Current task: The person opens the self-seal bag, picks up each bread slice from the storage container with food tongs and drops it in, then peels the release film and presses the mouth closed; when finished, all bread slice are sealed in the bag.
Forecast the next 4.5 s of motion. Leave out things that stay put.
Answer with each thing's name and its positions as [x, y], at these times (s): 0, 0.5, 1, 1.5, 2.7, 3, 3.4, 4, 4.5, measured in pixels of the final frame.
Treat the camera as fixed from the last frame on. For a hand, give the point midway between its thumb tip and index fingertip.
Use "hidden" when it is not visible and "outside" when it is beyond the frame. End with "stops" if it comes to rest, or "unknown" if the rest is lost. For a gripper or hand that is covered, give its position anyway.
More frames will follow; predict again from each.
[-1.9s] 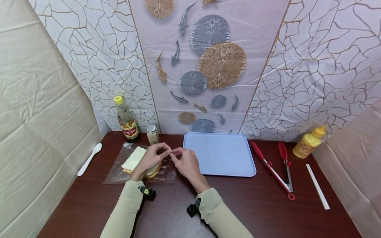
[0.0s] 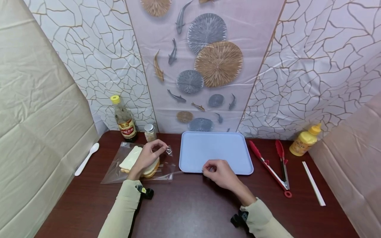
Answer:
clear self-seal bag with bread slices: [139, 163] [139, 164] [139, 164] [140, 164] [145, 157] [147, 155] [155, 154] [202, 151] [210, 155]
thin clear release film strip: [185, 173] [198, 178] [208, 182] [210, 183] [210, 186] stops
left hand: [171, 147] [171, 147] [171, 146] [169, 144] [156, 131] [153, 130] [146, 130] [176, 129] [193, 131]
right hand: [207, 170] [226, 180] [236, 183] [239, 182] [168, 161] [171, 159] [181, 147] [232, 134] [237, 133]

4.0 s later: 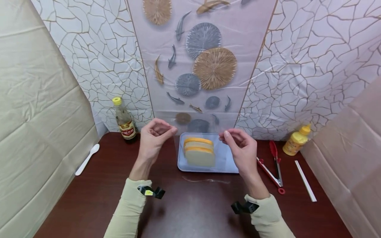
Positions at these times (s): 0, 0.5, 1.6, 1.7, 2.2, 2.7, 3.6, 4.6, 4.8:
clear self-seal bag with bread slices: [199, 149] [208, 153] [207, 157] [207, 158] [206, 158] [207, 159] [204, 160] [153, 156] [140, 159]
left hand: [175, 128] [191, 129] [184, 131] [183, 132] [179, 134] [179, 134] [183, 136] [125, 128] [113, 130]
right hand: [227, 132] [232, 132] [244, 132] [244, 133] [243, 136] [244, 137] [238, 141] [185, 138] [174, 139]

